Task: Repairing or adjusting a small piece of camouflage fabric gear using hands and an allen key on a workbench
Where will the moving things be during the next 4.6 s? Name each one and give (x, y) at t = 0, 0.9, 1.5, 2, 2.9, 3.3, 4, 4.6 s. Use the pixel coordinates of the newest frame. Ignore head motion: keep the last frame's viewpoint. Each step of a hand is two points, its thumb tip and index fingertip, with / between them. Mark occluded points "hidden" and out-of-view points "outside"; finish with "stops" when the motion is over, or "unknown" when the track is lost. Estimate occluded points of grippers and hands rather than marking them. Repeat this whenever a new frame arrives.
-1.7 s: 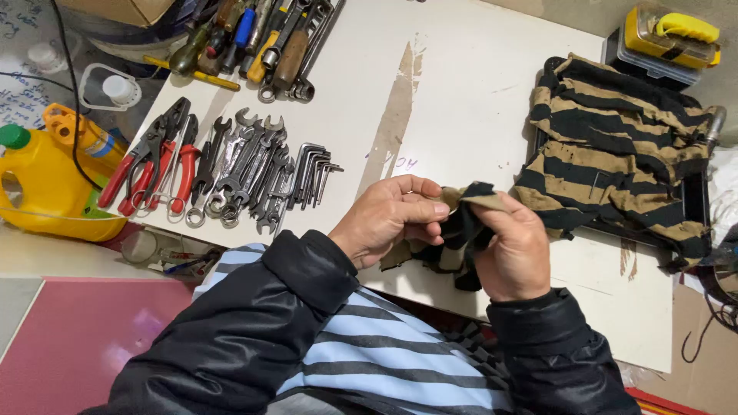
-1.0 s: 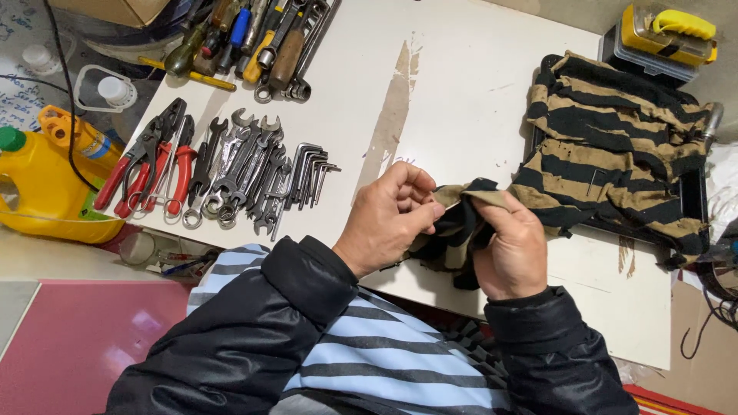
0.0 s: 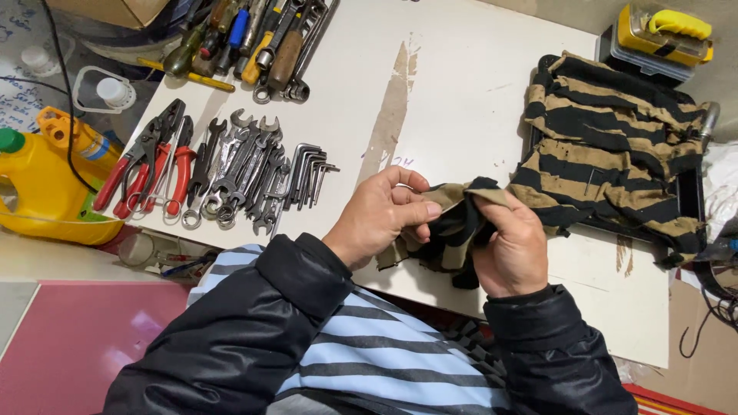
left hand: (433, 209)/(422, 189) (433, 205)/(427, 192) (425, 200)/(422, 181) (427, 203)/(426, 197) (438, 209)/(444, 219) (433, 201)/(440, 211) (431, 205)/(437, 217) (440, 209)/(446, 218)
right hand: (480, 199)/(475, 186) (464, 206)/(460, 195) (474, 204)/(471, 201) (476, 206)/(474, 203) (486, 210)/(480, 200) (504, 196)/(498, 185) (462, 212)/(459, 189) (469, 205)/(465, 205)

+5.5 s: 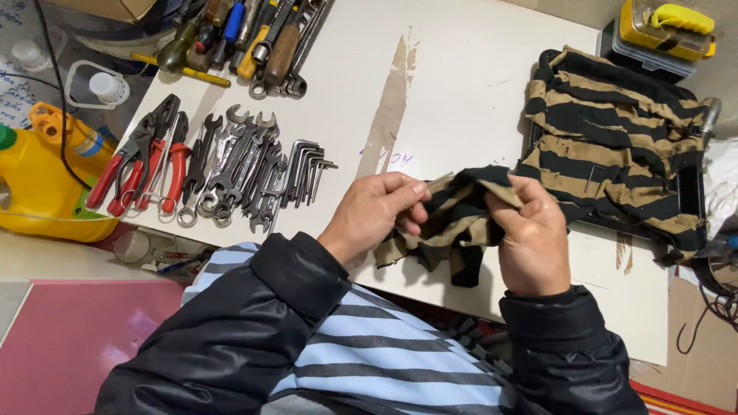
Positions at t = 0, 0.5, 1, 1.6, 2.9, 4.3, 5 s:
tan and black striped rag: (458, 219) (453, 222) (453, 211) (454, 219) (467, 218) (444, 236) (439, 240)
small silver allen key: (437, 181) (446, 183) (419, 152) (437, 172) (449, 204) hidden (436, 203)
left hand: (420, 185)/(426, 196) (428, 189)/(432, 195) (408, 163)/(413, 169) (423, 181)/(428, 187) (431, 205)/(434, 209) (432, 206)/(431, 210) (425, 190)/(425, 205)
right hand: (487, 195)/(491, 176) (478, 205)/(480, 182) (513, 193)/(517, 177) (492, 192)/(488, 181) (503, 180)/(512, 162) (443, 215)/(439, 222) (444, 213)/(432, 218)

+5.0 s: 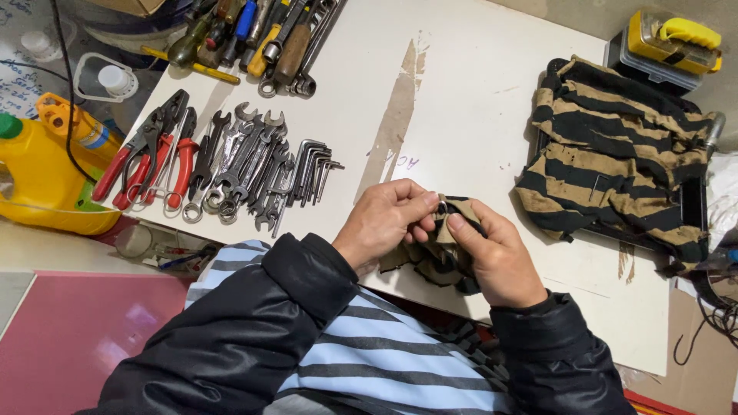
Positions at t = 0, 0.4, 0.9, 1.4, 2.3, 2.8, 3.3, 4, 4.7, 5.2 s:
left hand: (432, 192)/(431, 207) (436, 211)/(429, 220) (431, 206)/(425, 220) (427, 190)/(422, 209) (440, 207)/(435, 225) (440, 204)/(436, 226) (437, 208)/(430, 226) (439, 211)/(436, 229) (443, 205)/(435, 223) (426, 206)/(417, 224)

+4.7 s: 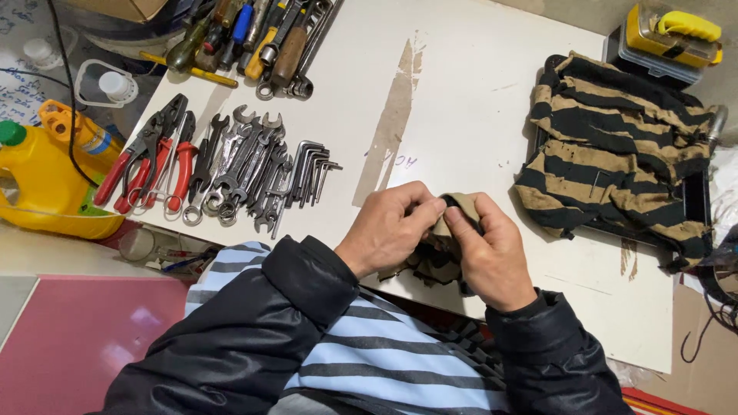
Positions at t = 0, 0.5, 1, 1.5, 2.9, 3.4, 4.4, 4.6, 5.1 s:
small silver allen key: hidden hidden hidden hidden hidden (443, 188) (445, 203) (443, 202) (451, 204)
left hand: (442, 202)/(434, 221) (425, 203)/(416, 222) (441, 213)/(435, 207) (435, 205)/(438, 205) (437, 199)/(443, 190) (437, 194)/(442, 184) (437, 207)/(439, 201) (435, 207)/(438, 202) (438, 219)/(443, 211)
right hand: (449, 211)/(441, 218) (444, 225)/(436, 217) (451, 220)/(442, 210) (447, 225)/(436, 222) (442, 216)/(440, 224) (450, 213)/(441, 209) (459, 212)/(455, 196) (455, 212)/(448, 201) (469, 207)/(464, 217)

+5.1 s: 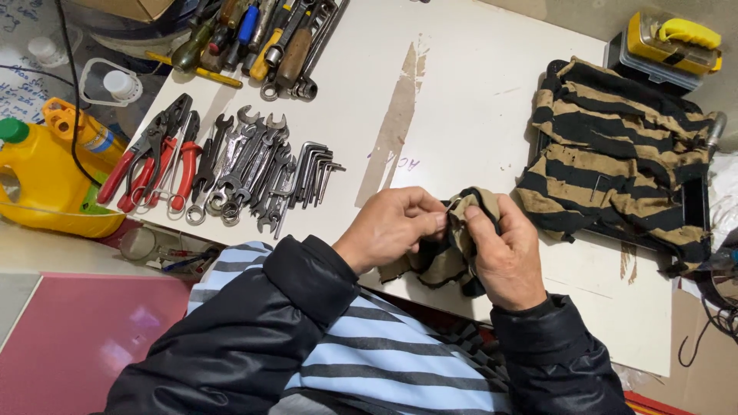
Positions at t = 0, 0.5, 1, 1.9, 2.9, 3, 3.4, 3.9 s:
small silver allen key: (452, 205) (450, 188) (455, 214) (458, 209) (459, 217) (462, 220) hidden hidden
left hand: (439, 220)/(443, 212) (436, 205)/(441, 200) (447, 222)/(453, 217) (448, 225)/(448, 212) (448, 230)/(455, 221) (453, 229)/(456, 220) (444, 231)/(448, 229) (445, 226)/(444, 219)
right hand: (470, 208)/(464, 218) (494, 199)/(484, 193) (480, 207)/(470, 198) (471, 204)/(468, 191) (481, 208)/(475, 210) (489, 208)/(477, 204) (464, 202)/(467, 218) (477, 196)/(468, 195)

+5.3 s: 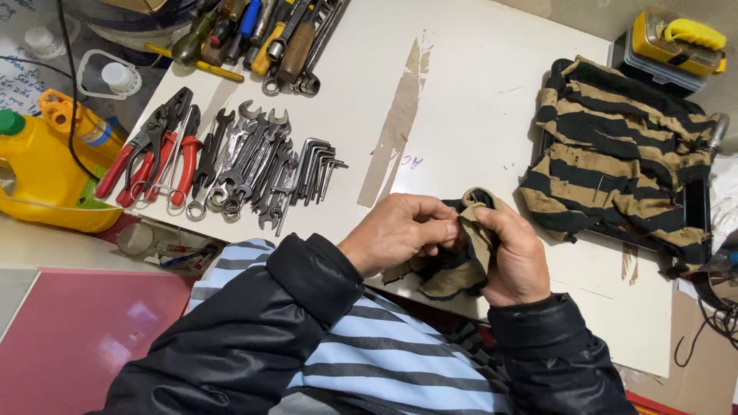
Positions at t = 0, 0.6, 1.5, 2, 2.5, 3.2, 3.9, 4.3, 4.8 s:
small silver allen key: (461, 214) (458, 214) (454, 214) hidden hidden (461, 198) (462, 217) (459, 214) (456, 194)
left hand: (454, 229)/(460, 225) (449, 222)/(450, 216) (448, 227)/(453, 217) (450, 230)/(458, 224) (449, 228)/(457, 220) (447, 221)/(445, 212) (453, 236)/(455, 226) (447, 221)/(444, 221) (444, 218)/(449, 214)
right hand: (480, 215)/(475, 206) (466, 213)/(464, 205) (482, 208)/(482, 201) (484, 208)/(484, 202) (470, 209)/(474, 201) (490, 190)/(484, 192) (475, 204)/(474, 226) (483, 210)/(475, 214) (499, 185)/(484, 190)

